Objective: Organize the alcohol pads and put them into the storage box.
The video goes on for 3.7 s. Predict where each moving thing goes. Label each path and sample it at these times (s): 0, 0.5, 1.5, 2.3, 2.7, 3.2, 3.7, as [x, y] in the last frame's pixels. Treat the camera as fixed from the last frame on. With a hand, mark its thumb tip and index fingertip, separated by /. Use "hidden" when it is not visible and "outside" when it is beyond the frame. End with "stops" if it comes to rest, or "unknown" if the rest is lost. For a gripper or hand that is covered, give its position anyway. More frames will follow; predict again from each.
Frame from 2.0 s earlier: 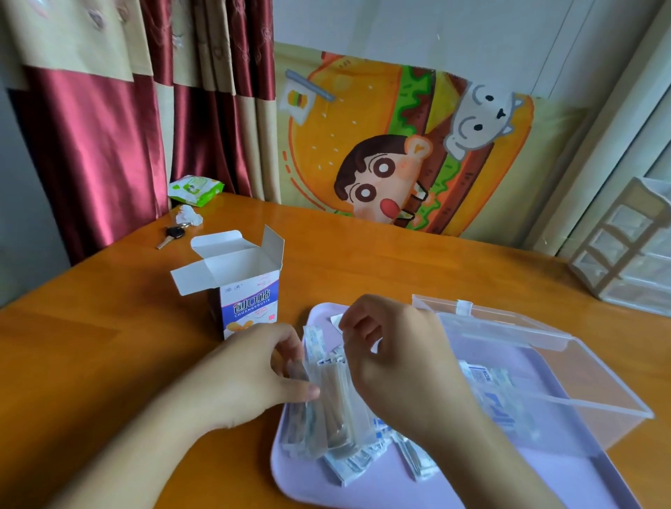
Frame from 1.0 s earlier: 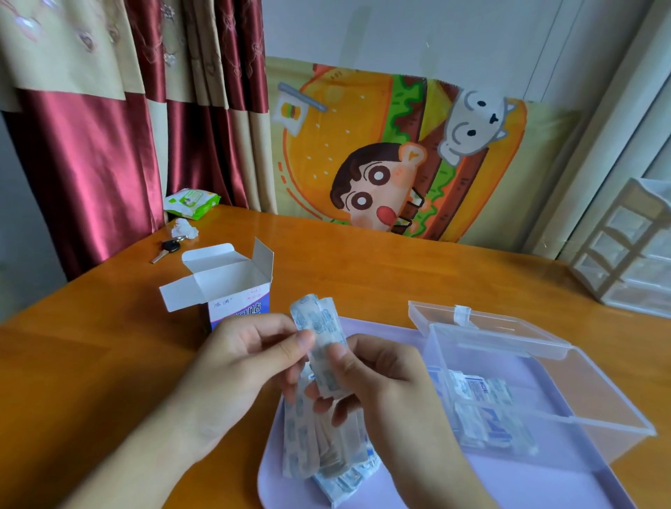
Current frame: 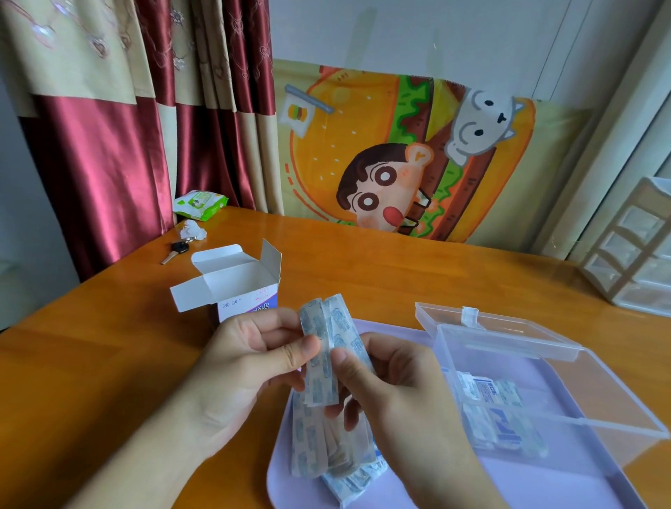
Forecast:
first stack of pale wrapped alcohol pads: [329, 346] [335, 343] [339, 347] [255, 323] [268, 334] [264, 334] [261, 332]
left hand: [317, 348]/[324, 331] [318, 338]/[322, 341] [324, 341]/[333, 340] [259, 310]/[276, 305] [278, 317]/[293, 325] [272, 312]/[287, 328] [269, 310]/[284, 321]
right hand: [338, 348]/[331, 376] [350, 338]/[333, 374] [362, 337]/[359, 363] [297, 460]/[283, 397] [344, 351]/[331, 355] [322, 423]/[291, 367] [317, 373]/[303, 383]

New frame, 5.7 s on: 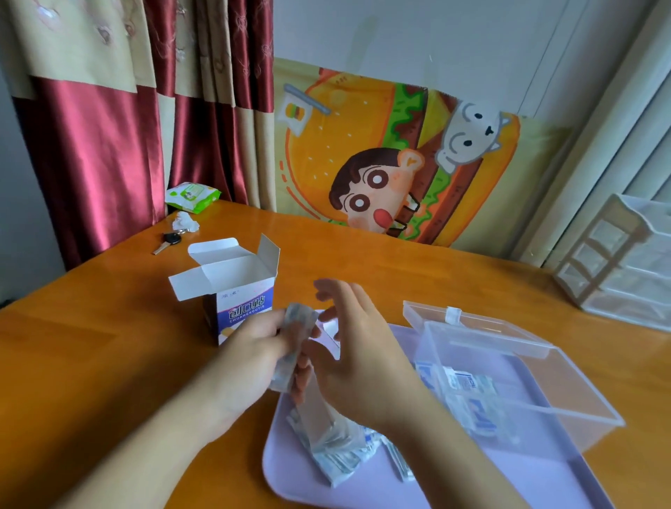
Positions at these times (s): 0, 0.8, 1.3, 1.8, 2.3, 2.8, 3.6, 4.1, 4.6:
first stack of pale wrapped alcohol pads: [291, 344] [266, 311] [264, 308] [266, 308] [268, 310] [268, 310] [270, 312] [273, 312] [275, 314]
bunch of blue and white bandages: hidden hidden [330, 341] [325, 342] [315, 345] stops
blue and white wrapped bandage: hidden hidden [319, 422] [319, 422] [312, 427] [328, 388] [342, 346] hidden hidden
left hand: [295, 324]/[304, 332] [273, 303]/[287, 308] [270, 303]/[285, 306] [274, 304]/[285, 306] [276, 304]/[289, 311] [277, 305]/[290, 312] [277, 306]/[290, 314] [278, 308]/[290, 315] [280, 311]/[293, 319]
right hand: [303, 339]/[309, 287] [330, 404]/[304, 401] [351, 326]/[335, 313] [351, 305]/[355, 289] [334, 438]/[323, 433] [353, 389]/[341, 392] [326, 433]/[308, 418] [376, 424]/[352, 414] [342, 470]/[292, 423]

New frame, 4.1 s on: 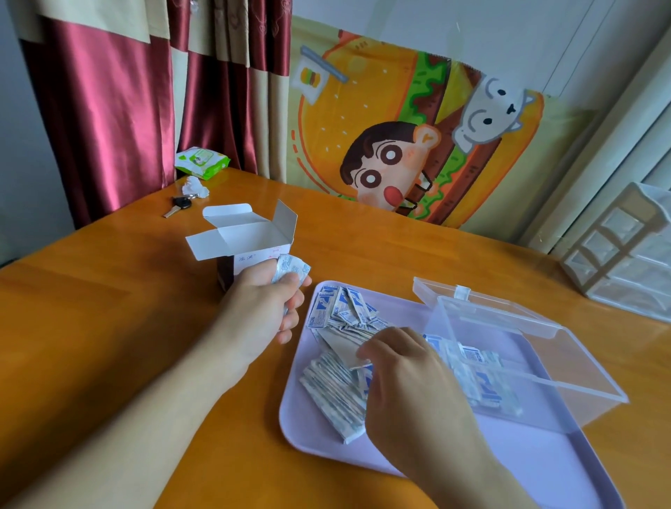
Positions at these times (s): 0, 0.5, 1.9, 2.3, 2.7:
first stack of pale wrapped alcohol pads: [290, 277] [293, 280] [329, 305] [349, 306] [356, 310]
left hand: [296, 273]/[307, 281] [298, 276]/[309, 285] [348, 299]/[345, 306] [352, 300]/[343, 320] [360, 287]/[359, 321]
right hand: [388, 389]/[365, 378] [355, 428]/[308, 382] [345, 320]/[360, 314] [348, 330]/[350, 337] [346, 324]/[368, 349]

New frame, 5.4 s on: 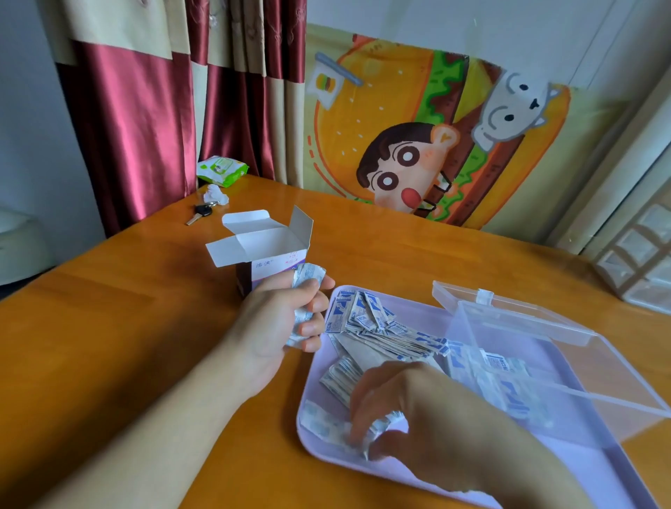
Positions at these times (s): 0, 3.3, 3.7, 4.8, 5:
first stack of pale wrapped alcohol pads: [304, 299] [613, 303] [582, 365] [544, 389] [546, 389]
left hand: [320, 283]/[333, 288] [549, 367]/[549, 363] [499, 389]/[507, 388] [488, 392]/[512, 391] [491, 389]/[515, 387]
right hand: [365, 447]/[351, 439] [579, 312]/[583, 323] [600, 366]/[579, 383] [536, 372]/[551, 389] [530, 363]/[557, 386]

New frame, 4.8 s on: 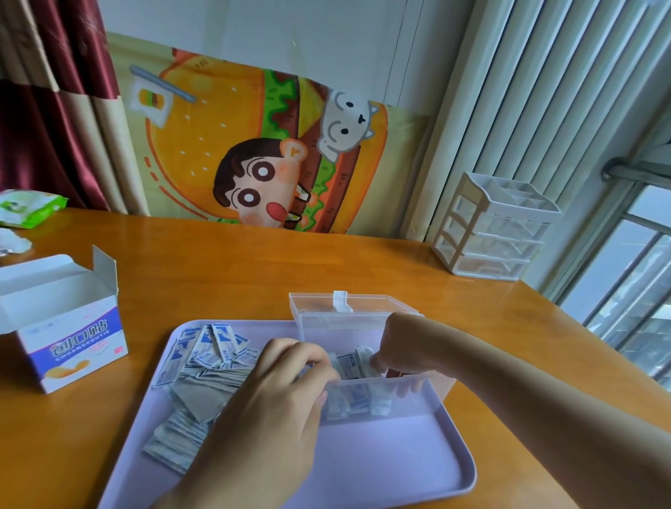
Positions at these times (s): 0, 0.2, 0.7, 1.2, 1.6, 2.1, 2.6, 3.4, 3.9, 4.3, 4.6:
second stack of pale wrapped alcohol pads: hidden hidden hidden [186, 456] [172, 438] [171, 386] [176, 371] [113, 351] [93, 360] [102, 364] [100, 365]
left hand: [320, 400]/[335, 393] [321, 397]/[337, 389] [190, 344]/[203, 347] [169, 465]/[174, 405] [166, 444]/[157, 417] [149, 371]/[154, 372] [147, 368]/[147, 388] [110, 343]/[139, 345] [106, 343]/[120, 345] [121, 339]/[132, 349] [124, 342]/[130, 350]
right hand: [375, 361]/[390, 372] [368, 354]/[392, 369] [332, 337]/[327, 347] [259, 462]/[194, 455] [227, 465]/[214, 460] [193, 395]/[194, 407] [206, 368]/[218, 401] [191, 390]/[180, 404] [143, 463]/[190, 434] [112, 490]/[164, 448] [150, 494]/[188, 458]

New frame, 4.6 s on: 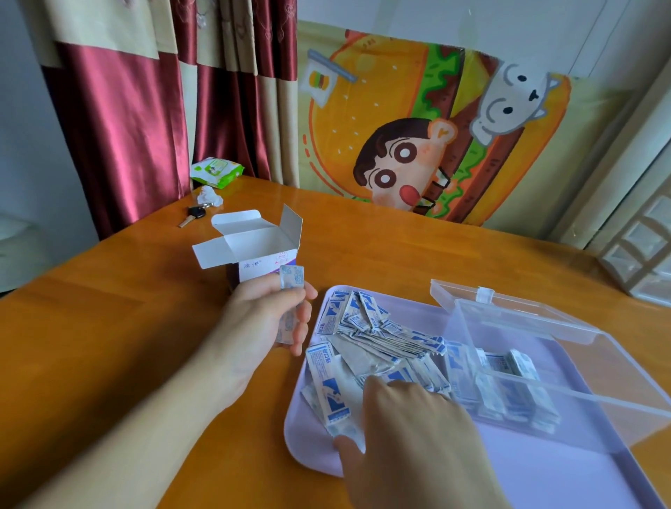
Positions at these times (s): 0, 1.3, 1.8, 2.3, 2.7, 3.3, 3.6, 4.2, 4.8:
second stack of pale wrapped alcohol pads: [289, 304] [308, 308] [332, 321] [298, 304] [296, 303] [294, 302] [295, 305] [296, 304] [330, 333]
single pale wrapped alcohol pad: hidden [370, 310] [355, 322] hidden hidden hidden hidden hidden hidden
blue and white wrapped bandage: hidden hidden hidden [339, 378] [358, 358] hidden hidden hidden hidden
left hand: [307, 289]/[313, 298] [314, 268]/[339, 298] [353, 298]/[366, 315] [307, 291]/[324, 302] [306, 288]/[320, 300] [305, 286]/[318, 298] [308, 290]/[318, 302] [307, 290]/[320, 303] [346, 302]/[361, 335]
right hand: [331, 425]/[363, 406] [388, 330]/[404, 378] [349, 349]/[361, 383] [330, 391]/[352, 384] [363, 378]/[388, 400] [390, 398]/[359, 377] [355, 414]/[353, 414] [392, 359]/[391, 366] [404, 333]/[402, 342]

